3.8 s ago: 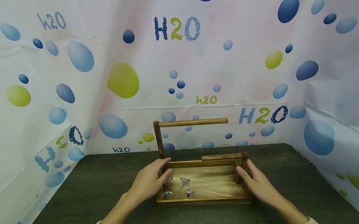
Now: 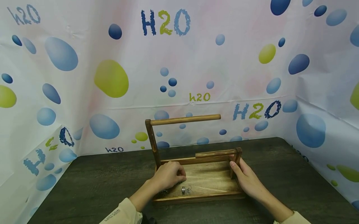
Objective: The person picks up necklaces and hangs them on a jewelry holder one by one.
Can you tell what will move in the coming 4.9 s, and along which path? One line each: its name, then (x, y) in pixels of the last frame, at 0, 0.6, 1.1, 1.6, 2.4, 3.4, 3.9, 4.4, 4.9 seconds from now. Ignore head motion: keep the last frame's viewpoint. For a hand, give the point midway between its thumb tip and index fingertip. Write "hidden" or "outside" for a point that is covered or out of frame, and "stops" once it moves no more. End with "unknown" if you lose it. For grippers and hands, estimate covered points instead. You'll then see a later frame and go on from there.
silver link chain necklace: hidden hidden (182, 180) (179, 179) (180, 174) (180, 169) (181, 164) (182, 160) (181, 158)
left hand: (186, 180) (185, 180) (185, 175) (183, 169) (180, 156) (181, 148) (182, 142) (183, 137) (184, 132)

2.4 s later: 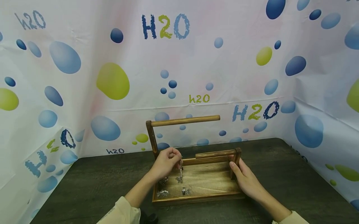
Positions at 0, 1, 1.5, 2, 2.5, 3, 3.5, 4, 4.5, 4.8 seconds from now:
silver link chain necklace: (180, 174) (180, 170) (182, 165) (183, 160) (182, 158) (185, 153) (186, 152) (187, 153) (190, 153) (192, 150)
left hand: (181, 157) (182, 149) (182, 143) (183, 138) (184, 133) (187, 131) (191, 130) (193, 128) (197, 127) (199, 126)

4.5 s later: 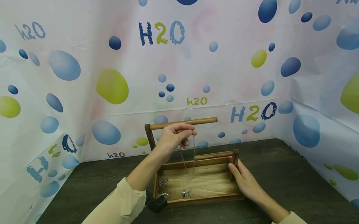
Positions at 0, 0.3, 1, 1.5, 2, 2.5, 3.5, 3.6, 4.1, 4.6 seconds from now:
silver link chain necklace: (188, 155) (190, 152) (193, 151) (197, 149) (202, 148) (205, 147) (215, 145) (215, 145) (214, 143) (210, 143)
left hand: (194, 129) (197, 129) (200, 127) (204, 126) (210, 124) (214, 124) (224, 121) (224, 120) (221, 119) (216, 118)

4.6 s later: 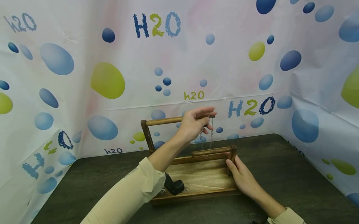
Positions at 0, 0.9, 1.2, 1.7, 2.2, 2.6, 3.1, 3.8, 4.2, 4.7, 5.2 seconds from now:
silver link chain necklace: (206, 138) (212, 131) (214, 130) (211, 131) (206, 134) (201, 135) (190, 137) (181, 137) (172, 139) (167, 140) (165, 142)
left hand: (212, 113) (220, 108) (221, 107) (217, 108) (211, 109) (204, 112) (193, 113) (181, 114) (173, 115) (165, 116) (162, 120)

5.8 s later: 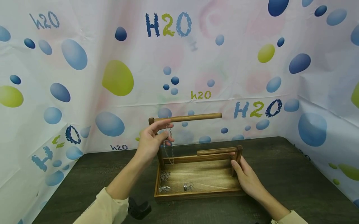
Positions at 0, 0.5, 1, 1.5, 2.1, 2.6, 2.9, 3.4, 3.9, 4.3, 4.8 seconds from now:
left hand: (169, 126) (171, 133) (169, 136) (166, 137) (174, 145) (187, 160) (191, 166) (193, 174) (193, 184) (192, 190) (197, 185)

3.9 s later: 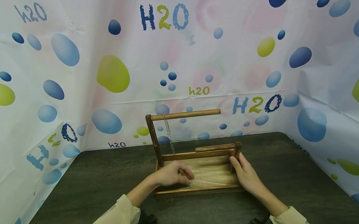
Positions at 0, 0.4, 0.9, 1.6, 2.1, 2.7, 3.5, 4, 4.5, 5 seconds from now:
thin necklace with ring pendant: (188, 184) (190, 184) (192, 185) (189, 177) (187, 170) (186, 162) (189, 143) (190, 147) (190, 137) (191, 138)
left hand: (192, 181) (190, 187) (195, 182) (194, 158) (188, 143) (189, 131) (191, 116) (194, 112) (195, 108) (196, 107)

